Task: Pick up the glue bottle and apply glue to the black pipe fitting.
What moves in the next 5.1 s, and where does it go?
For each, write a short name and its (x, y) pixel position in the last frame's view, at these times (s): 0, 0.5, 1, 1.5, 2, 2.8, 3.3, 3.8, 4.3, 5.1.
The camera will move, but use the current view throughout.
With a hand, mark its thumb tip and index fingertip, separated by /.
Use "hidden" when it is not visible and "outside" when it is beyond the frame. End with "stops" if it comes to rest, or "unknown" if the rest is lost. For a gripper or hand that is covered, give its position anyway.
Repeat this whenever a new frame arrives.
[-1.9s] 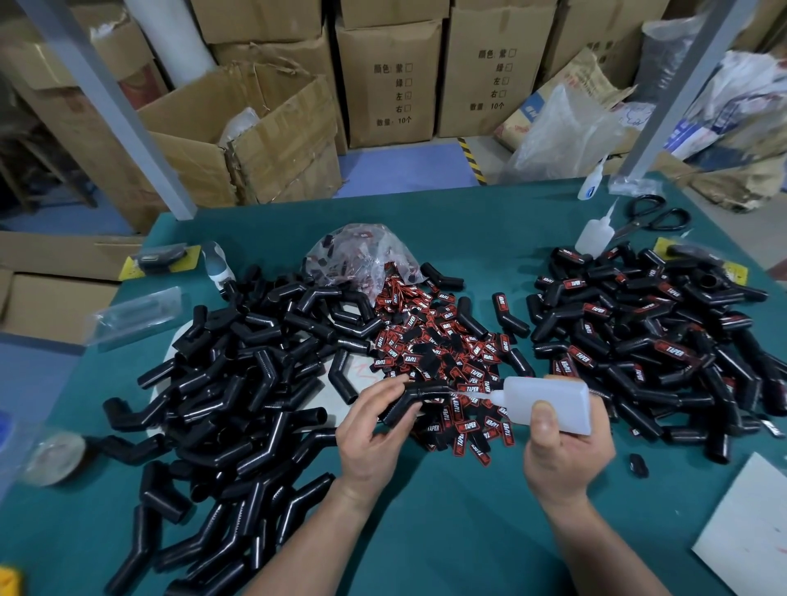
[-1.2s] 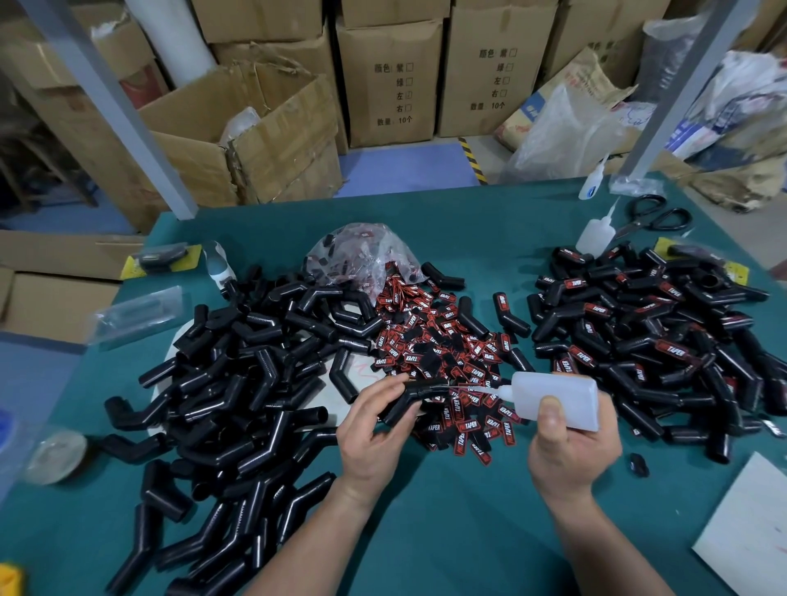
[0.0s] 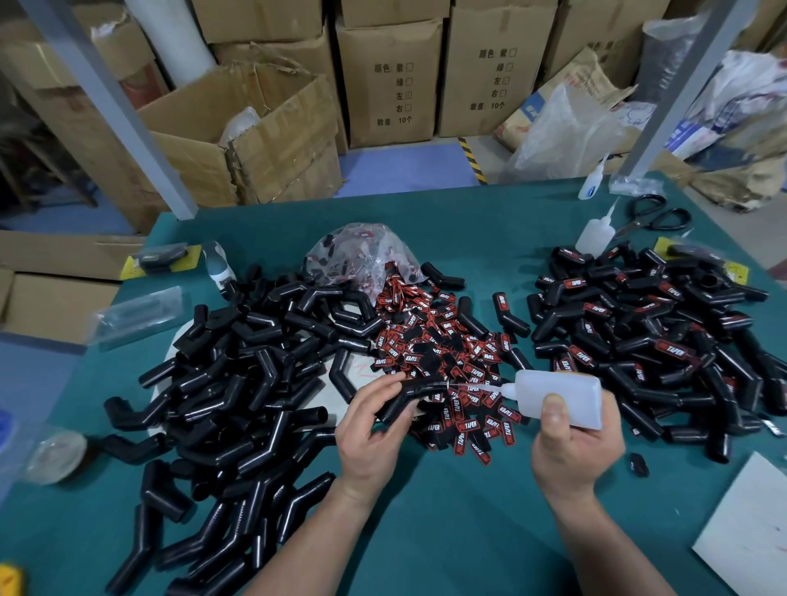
white glue squeeze bottle: (555, 397) (555, 397) (555, 396) (557, 395) (555, 396) (546, 400) (549, 398) (548, 398) (545, 402) (539, 402)
right hand: (554, 390)/(566, 375) (556, 391)/(568, 376) (559, 385)/(568, 380) (558, 392)/(565, 393) (556, 391)/(561, 383) (545, 393)/(557, 376) (548, 390)/(561, 373) (546, 392)/(561, 377) (544, 391)/(560, 381) (543, 393)/(553, 379)

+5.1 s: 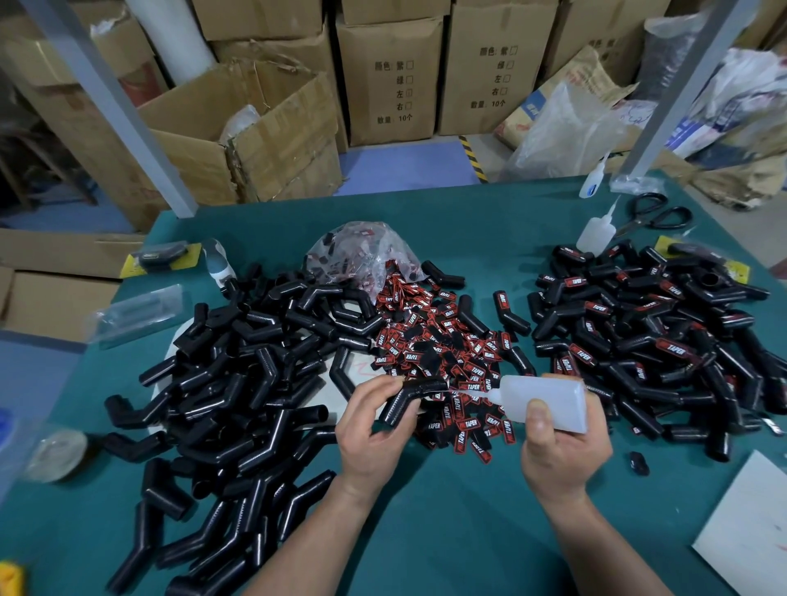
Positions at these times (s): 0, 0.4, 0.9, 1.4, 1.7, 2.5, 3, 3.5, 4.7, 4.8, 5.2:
right hand: (544, 391)/(553, 378) (549, 387)/(561, 375) (542, 391)/(552, 381) (560, 389)/(565, 373) (550, 390)/(554, 380) (559, 388)/(565, 373) (557, 390)/(563, 374) (552, 391)/(562, 385) (545, 395)/(551, 385) stops

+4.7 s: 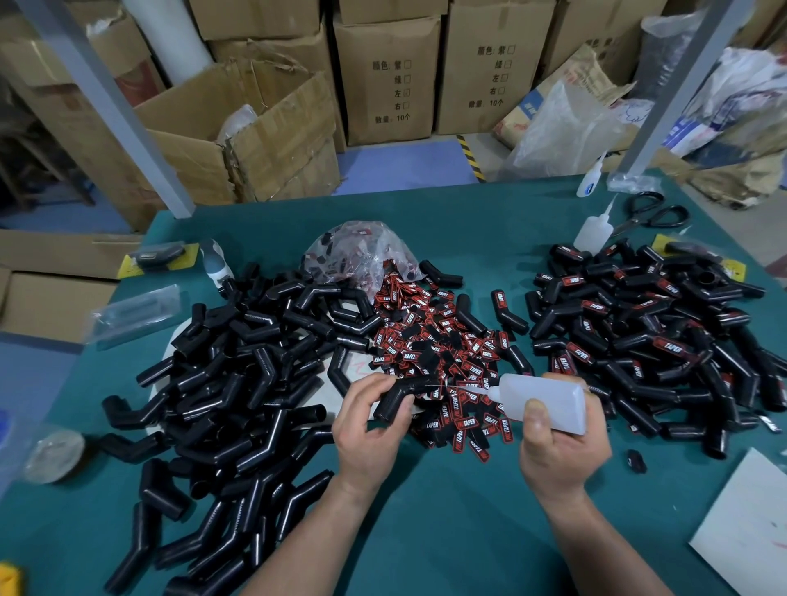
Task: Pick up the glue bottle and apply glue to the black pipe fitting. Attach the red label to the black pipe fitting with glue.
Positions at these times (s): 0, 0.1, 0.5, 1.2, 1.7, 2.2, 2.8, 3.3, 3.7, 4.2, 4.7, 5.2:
white glue squeeze bottle: (539, 399) (541, 400) (539, 400) (538, 401) (542, 398) (543, 397) (542, 399) (509, 379) (521, 357) (513, 351) (515, 357) (515, 358)
black angled pipe fitting: (400, 388) (400, 389) (399, 388) (400, 389) (399, 388) (400, 388) (401, 389) (396, 377) (391, 377) stops
left hand: (406, 392)/(391, 377) (405, 391)/(390, 376) (405, 393)/(391, 377) (406, 391)/(392, 377) (403, 391)/(391, 378) (406, 392)/(392, 379) (405, 392)/(391, 375) (396, 388)/(383, 366) stops
right hand: (542, 393)/(549, 383) (544, 393)/(551, 383) (542, 394)/(550, 383) (537, 392)/(541, 384) (542, 390)/(549, 381) (548, 391)/(552, 379) (550, 392)/(556, 384) (494, 386)/(514, 370) (511, 365)/(518, 343) (502, 362)/(520, 348) (509, 362)/(525, 359) (433, 406)/(437, 396)

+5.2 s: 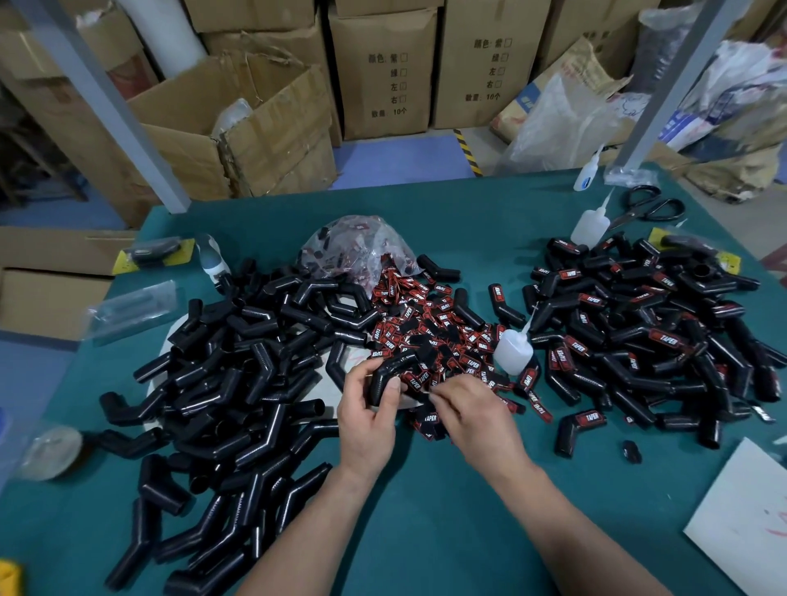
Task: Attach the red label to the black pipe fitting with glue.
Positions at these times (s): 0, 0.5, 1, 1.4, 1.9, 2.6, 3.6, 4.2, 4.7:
black angled pipe fitting: (387, 370) (389, 370) (391, 371) (394, 377) stops
small red label: hidden (437, 383) (443, 377) (418, 366) (415, 374) hidden hidden (411, 371) (414, 373)
left hand: (392, 377)/(382, 357) (392, 377)/(382, 358) (394, 378)/(386, 354) (404, 384)/(397, 357) (405, 386)/(397, 358) (409, 385)/(397, 355) (408, 387)/(400, 360) (397, 375)/(392, 355) (404, 378)/(398, 357)
right hand: (432, 400)/(436, 390) (439, 385)/(434, 387) (452, 379)/(442, 370) (432, 365)/(425, 354) (428, 372)/(425, 370) (424, 376)/(417, 371) (424, 375)/(417, 372) (452, 353)/(442, 341) (418, 376)/(418, 359)

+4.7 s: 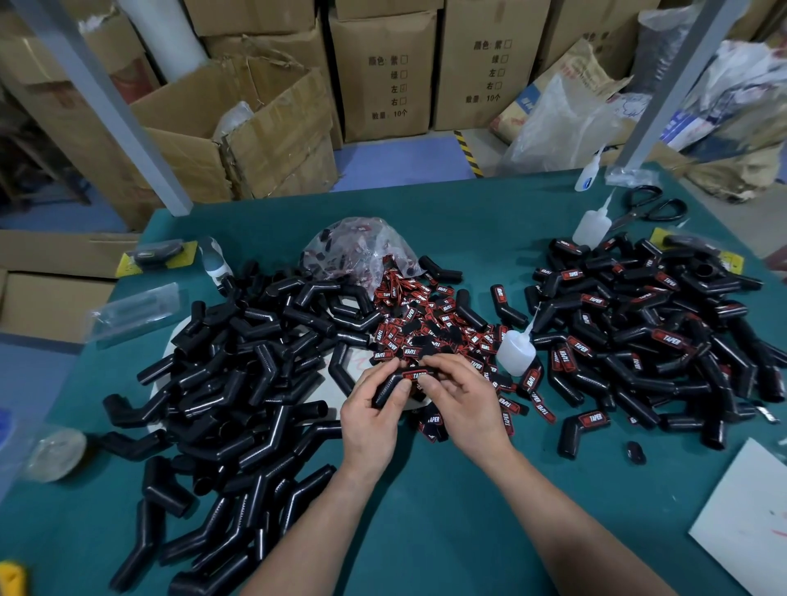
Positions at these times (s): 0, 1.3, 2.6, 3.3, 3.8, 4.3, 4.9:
small red label: (416, 374) (414, 378) (411, 381) (411, 384) (412, 385) (410, 390) hidden
left hand: (406, 379)/(400, 358) (406, 383)/(395, 366) (408, 384)/(400, 363) (403, 385)/(398, 369) (404, 387)/(399, 373) (398, 385)/(397, 375) (398, 387)/(394, 382)
right hand: (420, 377)/(420, 359) (423, 384)/(423, 363) (424, 384)/(418, 371) (422, 387)/(419, 374) (422, 389)/(421, 376) (420, 390)/(419, 376) (416, 393)/(408, 380)

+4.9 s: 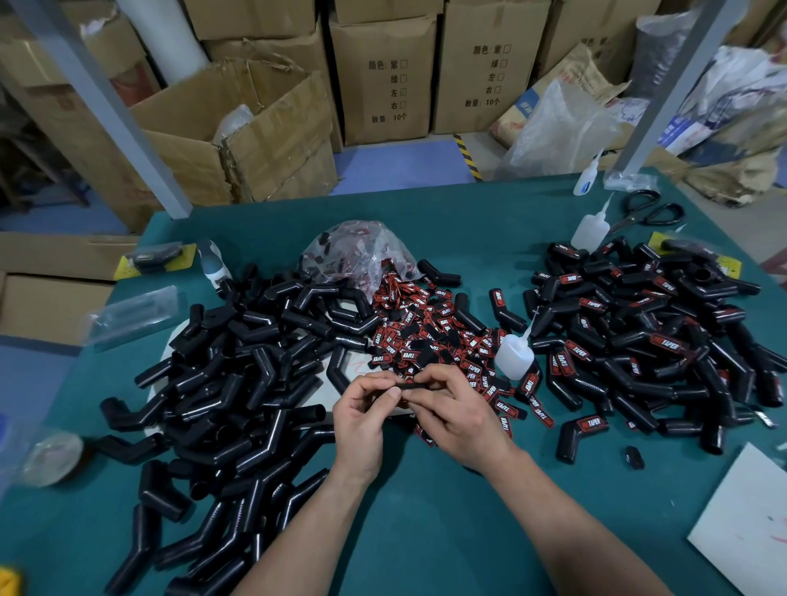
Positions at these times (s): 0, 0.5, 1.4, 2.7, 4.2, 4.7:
black angled pipe fitting: (395, 390) (396, 398) (400, 396) (399, 396) (411, 403) (412, 403)
left hand: (396, 392)/(392, 387) (404, 395)/(409, 381) (406, 395)/(407, 383) (408, 400)/(406, 391) (410, 400)/(403, 400) (409, 399)/(405, 398)
right hand: (414, 397)/(406, 384) (423, 391)/(418, 381) (432, 392)/(427, 383) (424, 389)/(420, 375) (416, 402)/(416, 378) (415, 401)/(413, 376)

